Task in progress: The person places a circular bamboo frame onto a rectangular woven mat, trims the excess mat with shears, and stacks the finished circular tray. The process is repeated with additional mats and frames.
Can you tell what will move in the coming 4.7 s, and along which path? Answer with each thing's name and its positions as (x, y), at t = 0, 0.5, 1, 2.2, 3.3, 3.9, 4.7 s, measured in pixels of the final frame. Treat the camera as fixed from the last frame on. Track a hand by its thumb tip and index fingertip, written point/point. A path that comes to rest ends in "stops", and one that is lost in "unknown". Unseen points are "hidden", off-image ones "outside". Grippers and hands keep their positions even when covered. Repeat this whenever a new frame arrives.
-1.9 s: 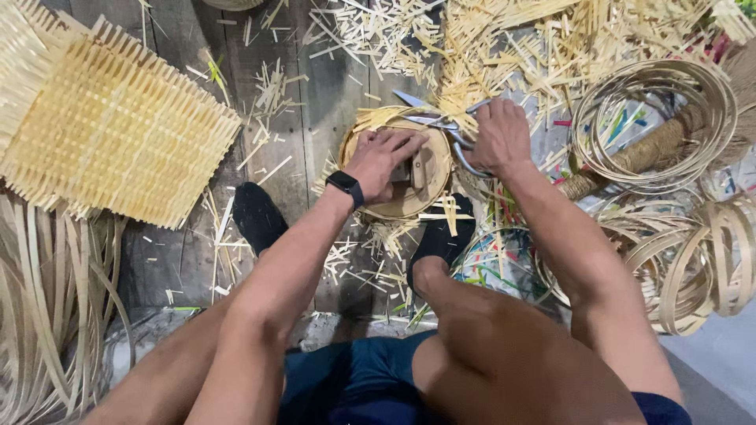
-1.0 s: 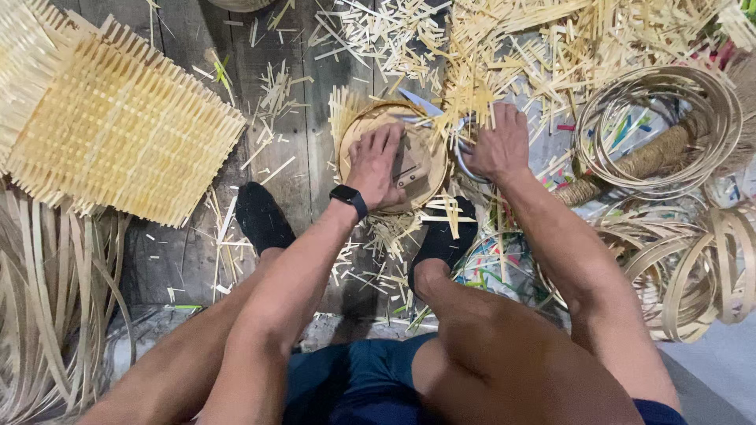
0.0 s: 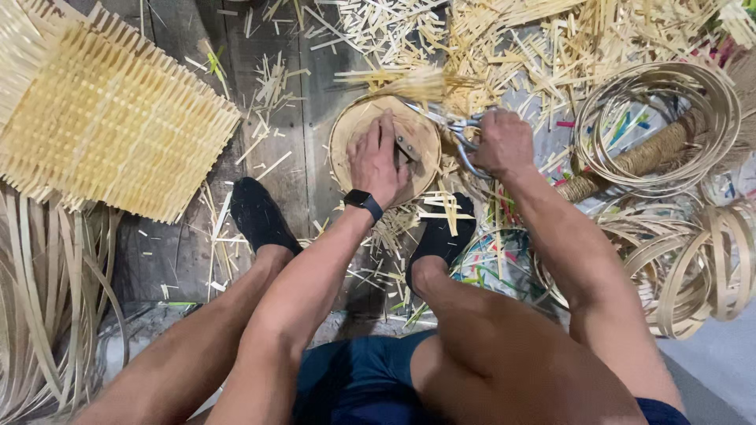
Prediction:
metal shears: (456, 128) (469, 131) (470, 133) (513, 111) stops
round wooden mold with block handle: (387, 151) (387, 158) (386, 161) (393, 174) (387, 137) (418, 162) (526, 151)
round woven bamboo tray: (385, 151) (386, 157) (385, 160) (394, 171) (387, 138) (418, 137) (354, 130)
left hand: (401, 168)/(384, 110) (395, 183)/(415, 133) (387, 183)/(425, 153) (387, 115)/(384, 103) (358, 172)/(365, 170) (388, 146)/(391, 128) (359, 127)/(334, 103)
right hand: (469, 144)/(491, 127) (483, 144)/(499, 128) (483, 150)/(494, 142) (435, 177)/(450, 165) (429, 165)/(433, 174) (422, 155)/(408, 156) (510, 164)/(553, 131)

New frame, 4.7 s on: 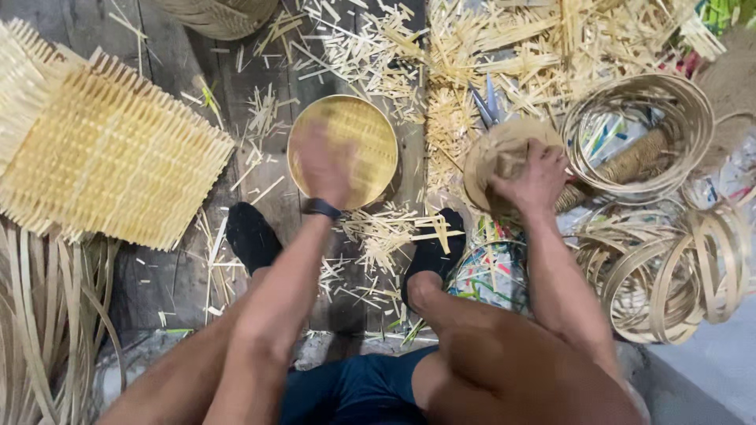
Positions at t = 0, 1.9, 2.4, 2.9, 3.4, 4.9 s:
round wooden mold with block handle: (510, 165) (484, 147) (374, 157) (378, 140) (378, 140) hidden
woven bamboo mat: (116, 153) (116, 153) (116, 153) (118, 151) (129, 146) (380, 140)
right hand: (494, 178)/(532, 144) (479, 161)/(504, 121) (407, 149)/(400, 154) (429, 169)/(423, 180) (446, 162)/(434, 168) (583, 183)/(585, 180)

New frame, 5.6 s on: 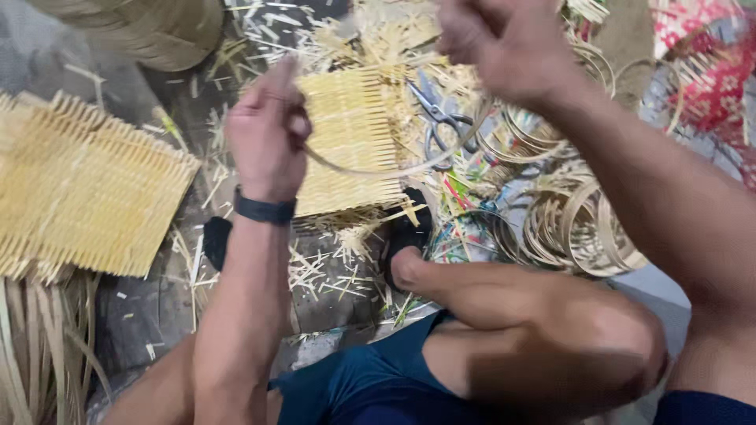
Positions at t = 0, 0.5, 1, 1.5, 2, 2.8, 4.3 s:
thin bamboo hoop: (396, 94) (330, 130) (317, 117) (316, 141) (320, 144) (320, 142) (333, 143)
left hand: (294, 72)/(302, 74) (237, 104)/(260, 122) (233, 121)/(262, 125) (259, 149)/(256, 148) (273, 165)/(265, 160) (273, 165)/(264, 157) (313, 90)/(312, 81)
right hand: (430, 42)/(428, 44) (388, 44)/(383, 86) (386, 84)/(379, 83) (367, 121)/(369, 114) (368, 119)/(371, 114) (370, 118)/(373, 116) (406, 62)/(408, 38)

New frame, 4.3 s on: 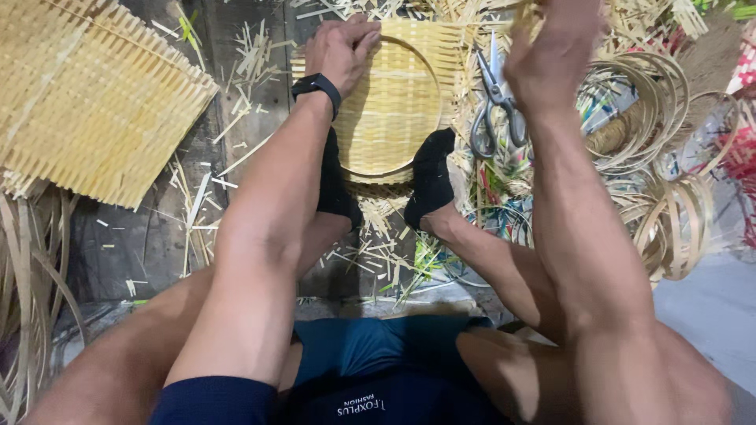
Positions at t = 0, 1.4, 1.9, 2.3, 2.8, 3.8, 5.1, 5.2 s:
metal shears: (496, 97) (496, 97) (496, 97) (496, 97) (496, 97) (495, 112) (428, 141) (428, 142)
round wooden mold with block handle: hidden hidden hidden hidden hidden (378, 151) (369, 138) (369, 139)
woven bamboo mat: (380, 104) (393, 96) (394, 117) (397, 119) (384, 126) (378, 148) (368, 136) (367, 137)
thin bamboo hoop: (380, 106) (385, 105) (390, 121) (393, 116) (381, 124) hidden hidden hidden
left hand: (376, 37)/(375, 26) (381, 38)/(382, 29) (391, 42)/(376, 60) (356, 42)/(349, 24) (339, 56)/(334, 87) (354, 172)/(330, 138) (381, 170)/(387, 107) (379, 168)/(386, 105)
right hand: (502, 35)/(517, 7) (369, 154)/(371, 108) (422, 55)/(422, 75) (366, 27)/(368, 47) (356, 38)/(370, 60) (492, 157)/(516, 134) (421, 142)/(429, 161) (418, 150)/(430, 169)

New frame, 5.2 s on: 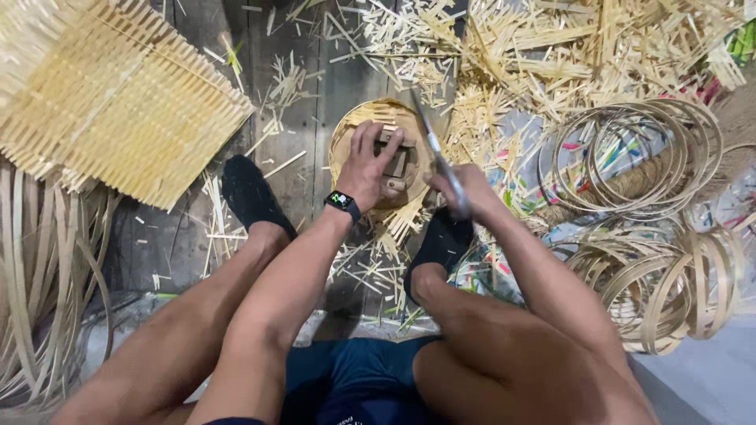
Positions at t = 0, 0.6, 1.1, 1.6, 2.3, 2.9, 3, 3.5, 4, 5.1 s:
metal shears: (442, 165) (445, 163) (479, 184) (477, 154) (491, 144) (472, 131) (471, 131) (488, 139) (484, 135) (475, 136)
round wooden mold with block handle: (383, 158) (383, 159) (393, 150) (400, 153) (408, 157) (409, 160) (408, 160) (401, 162) (404, 157) (407, 162)
woven bamboo mat: (382, 156) (382, 158) (392, 150) (399, 150) (406, 155) (407, 158) (406, 158) (399, 160) (402, 155) (406, 162)
left hand: (391, 187)/(401, 127) (385, 198)/(419, 163) (429, 166)/(393, 118) (435, 172)/(407, 120) (422, 188)/(429, 127) (405, 196)/(439, 151) (402, 195)/(438, 155) (406, 194)/(431, 156) (414, 187)/(390, 121) (404, 180)/(405, 123)
right hand: (430, 174)/(440, 193) (437, 178)/(461, 195) (469, 198)/(490, 185) (471, 174)/(500, 165) (491, 162)/(513, 156) (480, 155)/(505, 139) (484, 153)/(503, 138) (484, 151)/(503, 138) (488, 154)/(512, 138) (475, 159)/(499, 140)

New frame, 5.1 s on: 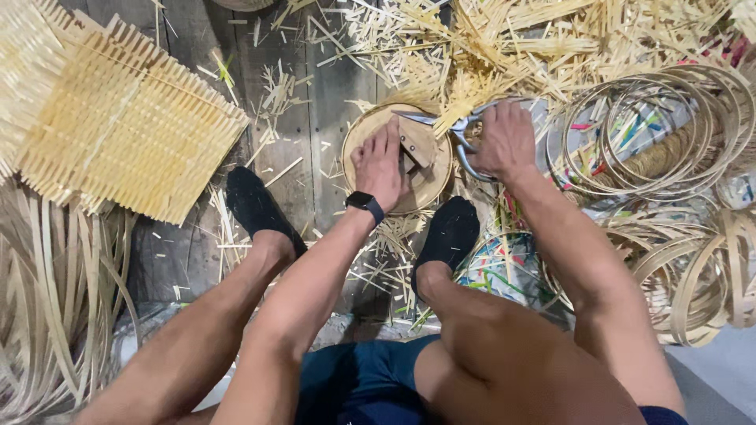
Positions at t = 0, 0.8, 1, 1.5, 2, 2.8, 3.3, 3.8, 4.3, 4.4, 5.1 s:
metal shears: (458, 125) (454, 124) (453, 125) (527, 121) (501, 116) stops
round wooden mold with block handle: (398, 157) (391, 160) (388, 160) (393, 167) (401, 172) (394, 166) (380, 128) (387, 154) (391, 174) (391, 171) (487, 131)
woven bamboo mat: (397, 157) (391, 159) (387, 159) (391, 163) (401, 170) (394, 166) (380, 128) (370, 130) (392, 135) (391, 131) (332, 138)
left hand: (397, 175)/(391, 117) (418, 188)/(423, 135) (407, 192)/(424, 146) (393, 120)/(389, 105) (407, 118)/(399, 112) (350, 150)/(345, 148) (361, 165)/(369, 157) (343, 150)/(347, 139) (374, 130)/(379, 116) (372, 126)/(377, 111) (385, 139)/(359, 113)
right hand: (472, 147)/(496, 124) (479, 145)/(496, 117) (476, 137)/(492, 125) (506, 149)/(545, 132) (439, 160)/(444, 164) (438, 172)/(440, 172) (425, 158)/(422, 164) (422, 139)/(425, 124) (429, 142)/(417, 131) (432, 142)/(420, 129) (467, 130)/(520, 93)

